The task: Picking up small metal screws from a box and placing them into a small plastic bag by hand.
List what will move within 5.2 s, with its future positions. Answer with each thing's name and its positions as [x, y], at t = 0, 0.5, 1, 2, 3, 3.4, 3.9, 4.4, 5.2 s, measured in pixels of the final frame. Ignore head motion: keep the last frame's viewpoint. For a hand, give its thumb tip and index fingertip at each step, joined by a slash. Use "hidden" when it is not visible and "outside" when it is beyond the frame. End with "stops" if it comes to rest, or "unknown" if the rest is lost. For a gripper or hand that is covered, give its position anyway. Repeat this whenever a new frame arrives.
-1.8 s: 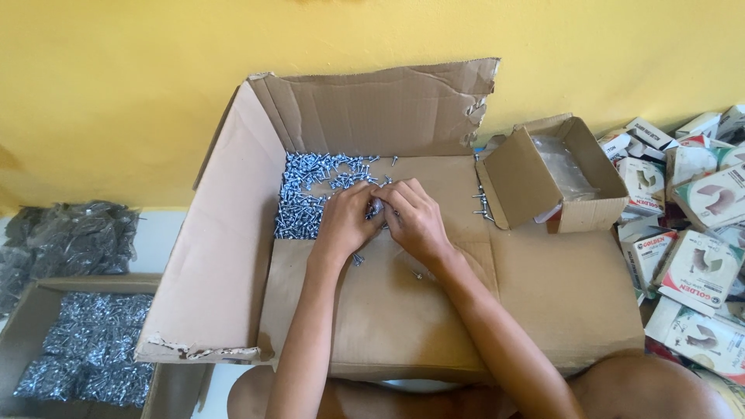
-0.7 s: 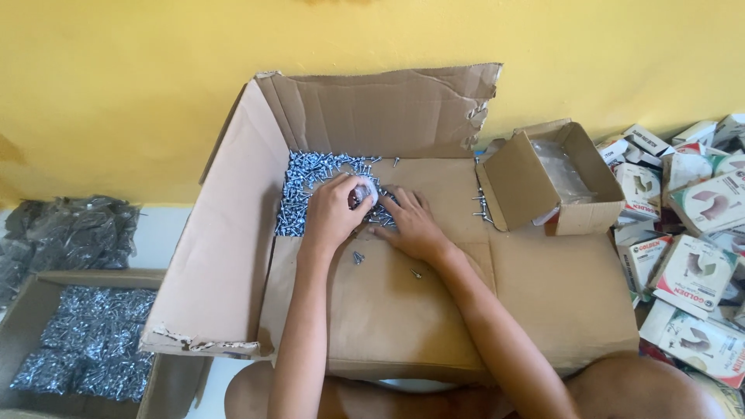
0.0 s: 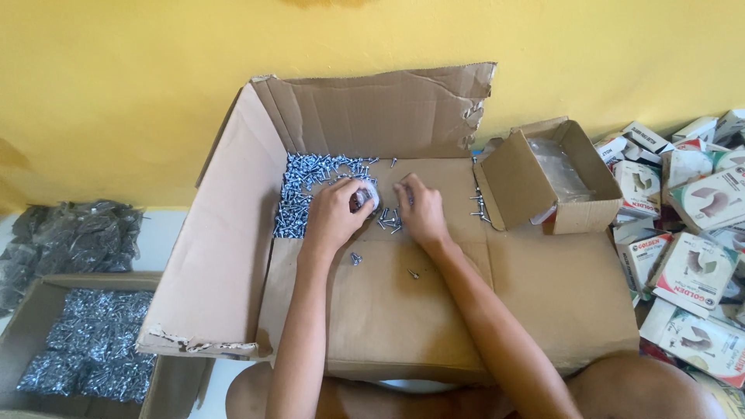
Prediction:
small clear plastic bag of screws: [364, 196] [369, 198] [371, 199] [371, 201] [363, 196] [340, 179] [343, 182] [364, 195] [373, 204]
left hand: [373, 200]/[367, 192] [378, 205]/[373, 194] [378, 206]/[373, 194] [378, 209]/[376, 197] [369, 203]/[366, 192] [347, 183]/[337, 172] [350, 187]/[342, 178] [372, 201]/[369, 189] [382, 208]/[378, 199]
right hand: [396, 187]/[398, 192] [392, 192]/[395, 187] [390, 192]/[393, 184] [380, 198]/[381, 194] [388, 203]/[388, 198] [340, 254]/[338, 245] [363, 233]/[356, 228] [384, 199]/[385, 191] [380, 204]/[385, 185]

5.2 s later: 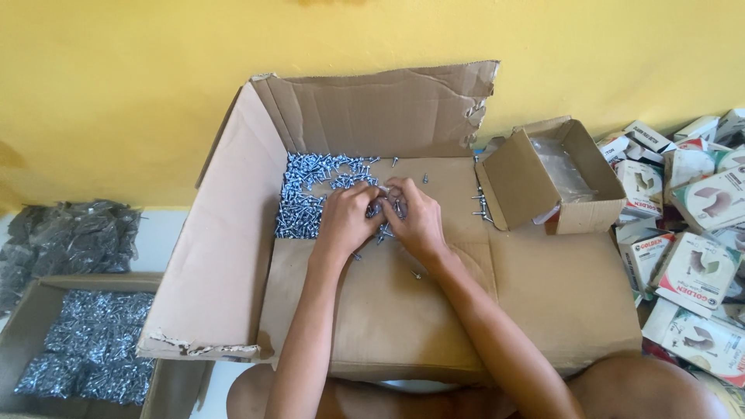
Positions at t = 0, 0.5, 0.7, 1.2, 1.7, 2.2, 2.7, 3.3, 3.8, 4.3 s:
small clear plastic bag of screws: [376, 205] [375, 207] [374, 203] [367, 198] [364, 197] stops
left hand: [385, 209]/[382, 200] [387, 210]/[383, 198] [386, 208]/[382, 197] [371, 195]/[369, 197] [368, 198]/[366, 194] [361, 197]/[363, 195] [366, 199]/[362, 198] [363, 198]/[359, 200] [361, 200]/[359, 200] [359, 204]/[360, 198]
right hand: [383, 205]/[389, 185] [382, 201]/[393, 178] [387, 197]/[392, 181] [393, 205]/[392, 200] [387, 212]/[385, 203] [385, 217]/[381, 205] [385, 216]/[384, 204] [388, 213]/[387, 202] [378, 223]/[375, 201] [392, 217]/[385, 208]

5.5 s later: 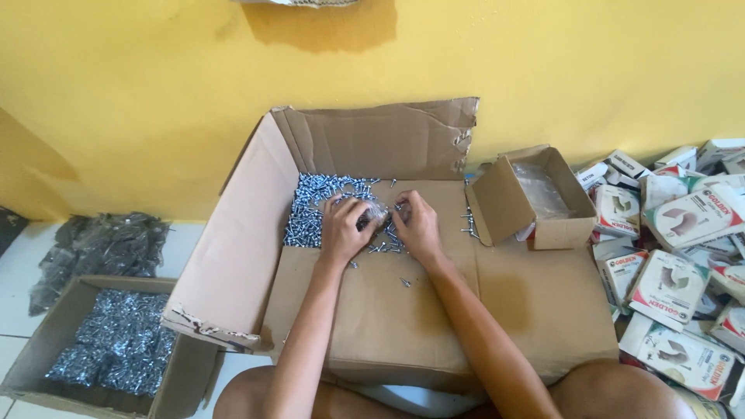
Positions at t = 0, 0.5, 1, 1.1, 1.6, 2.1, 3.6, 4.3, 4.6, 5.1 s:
small clear plastic bag of screws: [371, 215] [367, 216] [372, 218] [373, 222] [369, 228] [361, 230] [353, 220] [359, 216] [359, 223] [359, 226]
left hand: [382, 216]/[373, 208] [378, 216]/[371, 211] [371, 226]/[370, 221] [374, 229]/[371, 223] [369, 239]/[370, 232] [366, 231]/[362, 231] [357, 222]/[354, 222] [365, 216]/[360, 213] [364, 226]/[361, 222] [368, 229]/[362, 224]
right hand: [393, 215]/[396, 203] [394, 212]/[401, 206] [391, 210]/[399, 205] [389, 210]/[397, 206] [382, 212]/[386, 207] [360, 224]/[364, 223] [374, 232]/[370, 215] [387, 220]/[387, 216] [392, 212]/[392, 204] [362, 219]/[361, 214]

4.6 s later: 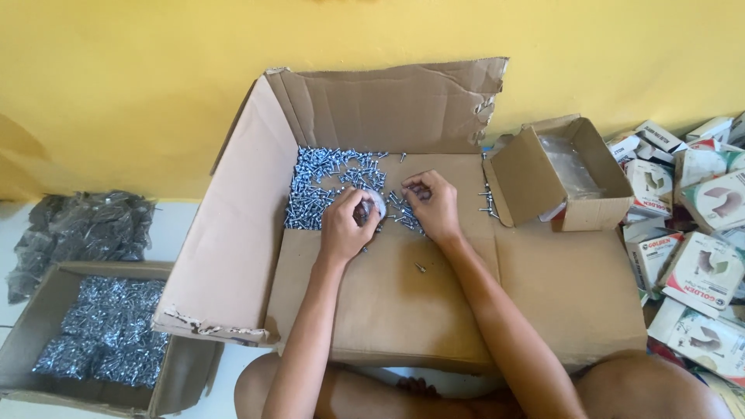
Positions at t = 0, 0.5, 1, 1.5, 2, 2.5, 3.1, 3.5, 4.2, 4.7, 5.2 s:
small clear plastic bag of screws: [370, 206] [369, 210] [370, 213] [368, 213] [368, 214] [369, 211] [359, 203] [352, 197] [356, 199] [368, 204] [369, 206]
left hand: [375, 209]/[371, 205] [380, 214]/[373, 207] [380, 217]/[372, 209] [378, 219]/[374, 209] [378, 217]/[375, 207] [378, 216]/[378, 204] [366, 203]/[360, 194] [360, 199]/[352, 190] [363, 201]/[356, 195] [373, 211]/[369, 199] [376, 211]/[369, 203]
right hand: [404, 192]/[405, 184] [375, 203]/[375, 198] [378, 211]/[370, 202] [380, 213]/[371, 203] [376, 212]/[374, 208] [376, 208]/[380, 208] [390, 203]/[401, 181] [384, 219]/[379, 197] [391, 206]/[403, 209] [403, 189]/[409, 190] [398, 195]/[394, 187]

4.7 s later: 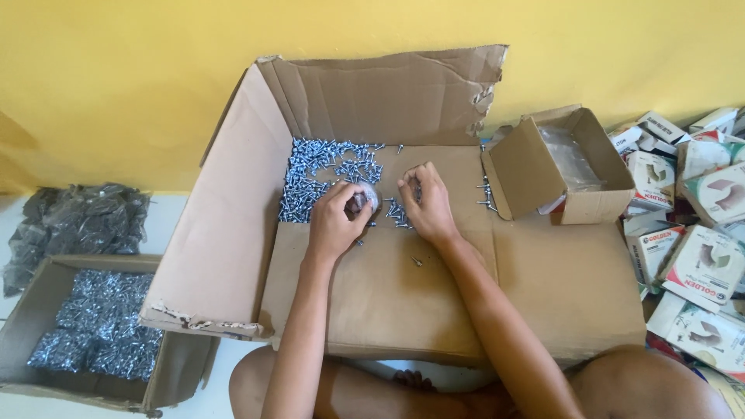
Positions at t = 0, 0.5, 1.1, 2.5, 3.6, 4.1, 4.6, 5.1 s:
left hand: [369, 205]/[364, 193] [372, 205]/[365, 197] [376, 210]/[364, 209] [369, 206]/[357, 201] stops
right hand: [399, 182]/[405, 184] [394, 188]/[390, 180] [367, 204]/[367, 198] [383, 201]/[387, 186] [387, 206]/[384, 196] [394, 200]/[392, 194] [398, 197]/[393, 190] [398, 196]/[392, 186]

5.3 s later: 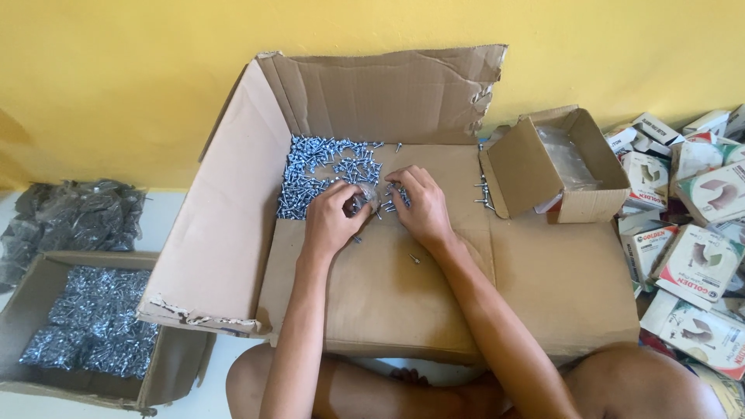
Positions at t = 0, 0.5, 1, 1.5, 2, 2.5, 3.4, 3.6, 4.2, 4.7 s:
small clear plastic bag of screws: [363, 198] [361, 201] [359, 204] [360, 203] [350, 192] [350, 189] [363, 197] [366, 197] [361, 206] [360, 207]
left hand: [373, 203]/[363, 196] [374, 207]/[366, 199] [371, 209]/[368, 199] [367, 207]/[366, 198] [358, 197]/[348, 188] [359, 194]/[350, 185] [372, 204]/[363, 194] [372, 202]/[365, 193] [376, 210]/[366, 203] [373, 208]/[364, 205]
right hand: [394, 191]/[387, 182] [368, 199]/[370, 197] [367, 202]/[367, 203] [365, 206]/[369, 202] [434, 195]/[438, 195] [396, 230]/[382, 197] [392, 195]/[389, 182] [388, 194]/[387, 185] [374, 204]/[365, 205] [374, 205]/[367, 207]

